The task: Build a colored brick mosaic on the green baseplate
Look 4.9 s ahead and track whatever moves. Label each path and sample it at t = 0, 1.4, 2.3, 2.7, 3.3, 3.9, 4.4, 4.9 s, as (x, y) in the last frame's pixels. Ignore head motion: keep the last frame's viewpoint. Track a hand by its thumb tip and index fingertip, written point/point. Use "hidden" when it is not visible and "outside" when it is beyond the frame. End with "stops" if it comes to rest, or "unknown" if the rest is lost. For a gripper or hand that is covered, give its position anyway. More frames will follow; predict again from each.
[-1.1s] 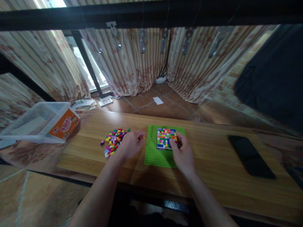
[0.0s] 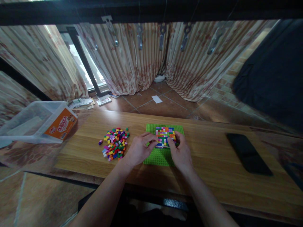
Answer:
multicolored brick mosaic block: (165, 137) (165, 136) (165, 137) (164, 141) (163, 140) (164, 141) (164, 140) (164, 144)
left hand: (157, 142)/(159, 144) (160, 142)/(164, 138) (161, 144)/(165, 137) (158, 138)/(160, 132) (159, 138)/(157, 128) (161, 140)/(156, 130) (162, 140)/(156, 131) (125, 141)/(129, 141)
right hand: (169, 138)/(173, 132) (164, 139)/(173, 131) (170, 136)/(172, 132) (167, 143)/(174, 136) (167, 138)/(169, 128) (166, 140)/(172, 129) (166, 140)/(172, 130) (169, 138)/(171, 132)

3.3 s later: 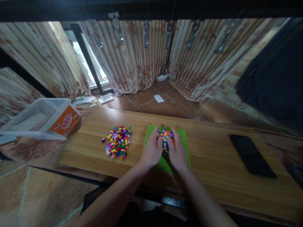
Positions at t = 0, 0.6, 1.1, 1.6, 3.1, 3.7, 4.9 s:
small pink brick: hidden hidden hidden (127, 137) (158, 144) (158, 146) hidden
left hand: (161, 137)/(160, 128) (164, 139)/(159, 129) (164, 140)/(158, 130) (127, 139)/(131, 140) (157, 147)/(160, 145) (156, 148)/(160, 145) (157, 147)/(162, 143)
right hand: (170, 138)/(171, 128) (168, 139)/(175, 129) (169, 140)/(174, 130) (171, 138)/(173, 132) (170, 137)/(172, 131) (161, 144)/(172, 129) (159, 143)/(170, 129)

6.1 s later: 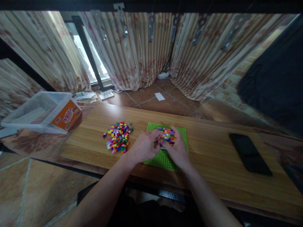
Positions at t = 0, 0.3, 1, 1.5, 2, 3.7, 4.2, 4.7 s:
right hand: (160, 139)/(170, 127) (161, 139)/(170, 127) (161, 139)/(170, 127) (161, 138)/(170, 127) (160, 139)/(170, 127) (162, 150)/(166, 127) stops

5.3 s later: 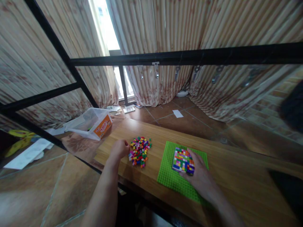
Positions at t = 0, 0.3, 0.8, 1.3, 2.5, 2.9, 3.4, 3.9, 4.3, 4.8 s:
small purple brick: (143, 144) (152, 143) (189, 161) (187, 162) (194, 160) (194, 159) (195, 159) (193, 159) (196, 159) (179, 165)
left hand: (128, 147)/(128, 148) (154, 145)/(153, 146) (188, 163)/(191, 161) (188, 164)/(189, 165) (182, 167)/(183, 169) (184, 169)/(185, 169) (185, 168)/(184, 170) (184, 168)/(183, 173) (181, 166)/(184, 167) (174, 154)/(178, 156)
right hand: (182, 170)/(187, 149) (183, 165)/(189, 149) (187, 165)/(186, 159) (189, 164)/(187, 163) (195, 161)/(193, 159) (195, 161)/(193, 158) (194, 161)/(195, 160) (194, 161)/(193, 160) (195, 162)/(197, 158) (182, 168)/(179, 167)

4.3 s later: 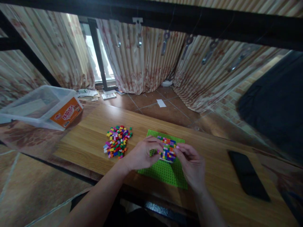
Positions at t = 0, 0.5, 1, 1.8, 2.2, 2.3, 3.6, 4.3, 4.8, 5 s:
small purple brick: (175, 148) (159, 155) stops
left hand: (161, 155)/(164, 156) (155, 143)/(158, 146) (155, 145)/(158, 148) (159, 155)/(162, 143) (159, 155)/(163, 144) stops
right hand: (175, 150)/(176, 146) (162, 157)/(159, 156) (162, 156)/(160, 155) stops

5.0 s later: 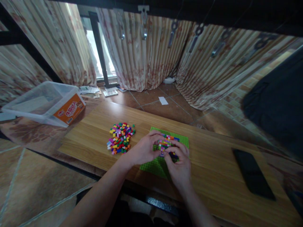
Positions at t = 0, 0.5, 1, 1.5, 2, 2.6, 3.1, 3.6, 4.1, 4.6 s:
left hand: (161, 152)/(168, 143) (162, 154)/(168, 144) (150, 143)/(157, 135) (133, 132)/(134, 134) (160, 148)/(161, 149) (162, 152)/(166, 153) (161, 152)/(163, 151) stops
right hand: (166, 151)/(165, 153) (166, 152)/(165, 151) (164, 153)/(172, 141) stops

